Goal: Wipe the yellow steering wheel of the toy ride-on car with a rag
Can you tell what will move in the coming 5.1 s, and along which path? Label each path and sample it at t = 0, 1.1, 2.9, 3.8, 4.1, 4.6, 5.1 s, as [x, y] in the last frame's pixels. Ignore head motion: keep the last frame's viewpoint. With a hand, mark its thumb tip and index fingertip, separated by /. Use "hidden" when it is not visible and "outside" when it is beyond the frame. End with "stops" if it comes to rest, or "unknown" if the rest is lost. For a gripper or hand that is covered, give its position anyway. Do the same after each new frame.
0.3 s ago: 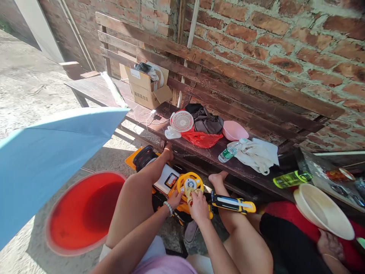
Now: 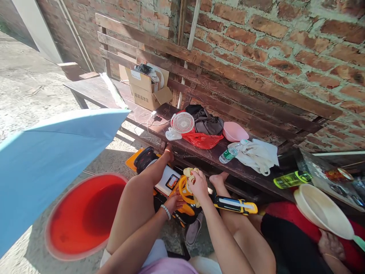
pale yellow rag: [190, 176] [194, 177] [202, 181] [203, 183] [203, 184] [206, 186] hidden
left hand: [183, 193]/[183, 193] [186, 188]/[180, 177] [189, 188]/[190, 177] stops
right hand: [190, 182]/[189, 174] [195, 181]/[196, 173] [205, 170]/[206, 170] unknown

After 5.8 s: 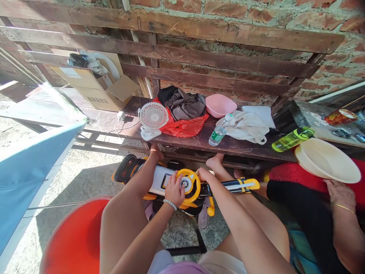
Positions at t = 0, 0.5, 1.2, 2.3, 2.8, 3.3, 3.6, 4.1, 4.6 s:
pale yellow rag: hidden [201, 176] [200, 175] [220, 180] [235, 190] [232, 189] [223, 179] [224, 180] [220, 176]
left hand: [182, 185]/[182, 176] [182, 185]/[182, 175] [182, 185]/[182, 176] [181, 190]/[182, 177] [180, 203]/[182, 183] [182, 207]/[182, 184] [182, 208]/[182, 184] [179, 207]/[182, 184] [178, 206]/[182, 185]
right hand: [199, 157]/[201, 157] [199, 158]/[200, 158] [199, 162]/[202, 160] [221, 184]/[218, 177] [232, 191]/[233, 185] [233, 188]/[233, 181] [224, 184]/[221, 176] [226, 181]/[224, 174] [224, 178]/[221, 175]

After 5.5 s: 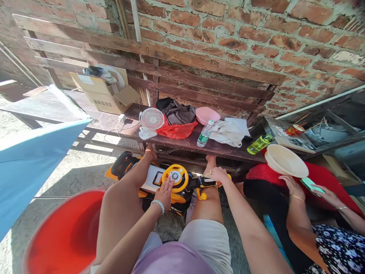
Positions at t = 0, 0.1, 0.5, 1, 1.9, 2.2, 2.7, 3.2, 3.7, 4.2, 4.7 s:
pale yellow rag: [210, 174] [215, 174] [206, 175] [216, 187] [215, 184] [214, 185] [213, 175] [206, 171] [207, 173] [215, 178] [200, 172]
left hand: [168, 197]/[173, 180] [167, 197]/[173, 180] [170, 197]/[173, 180] [173, 190]/[174, 176] [173, 189]/[173, 176] [173, 190]/[173, 176] [173, 190]/[174, 176] [173, 190]/[173, 176] [173, 190]/[173, 176] [174, 190]/[173, 176] [178, 193]/[175, 177]
right hand: [210, 175]/[210, 174] [214, 175]/[214, 173] [205, 177]/[203, 175] [217, 180]/[219, 180] [214, 188]/[211, 179] [217, 187]/[213, 181] [211, 174]/[211, 173] [203, 172]/[203, 170] [205, 175]/[204, 175] [215, 179]/[215, 176] [199, 175]/[198, 173]

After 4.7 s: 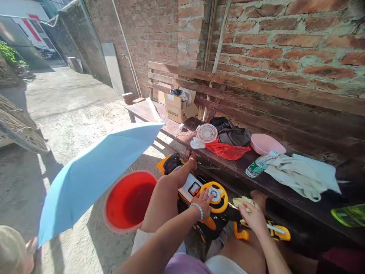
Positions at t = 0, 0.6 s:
right hand: [241, 206]/[239, 203] [232, 210]/[230, 211]

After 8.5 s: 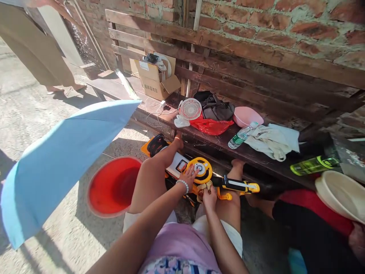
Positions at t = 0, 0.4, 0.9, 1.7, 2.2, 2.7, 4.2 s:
pale yellow rag: [204, 190] [206, 186] [211, 182] [219, 175] [218, 174] [216, 173] [207, 177]
right hand: [206, 186]/[209, 180] [204, 187]/[205, 183] [194, 184]/[195, 176] [222, 177]/[219, 170] [205, 170]/[204, 168] [203, 167]/[203, 166] [205, 183]/[205, 178]

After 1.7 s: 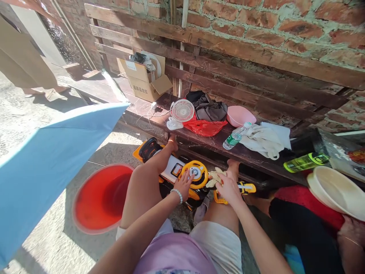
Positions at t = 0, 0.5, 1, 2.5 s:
pale yellow rag: [215, 178] [213, 177] [212, 176] [203, 181]
right hand: [218, 181]/[215, 173] [200, 173]/[200, 171] [198, 171]/[198, 169] [201, 188]/[201, 182]

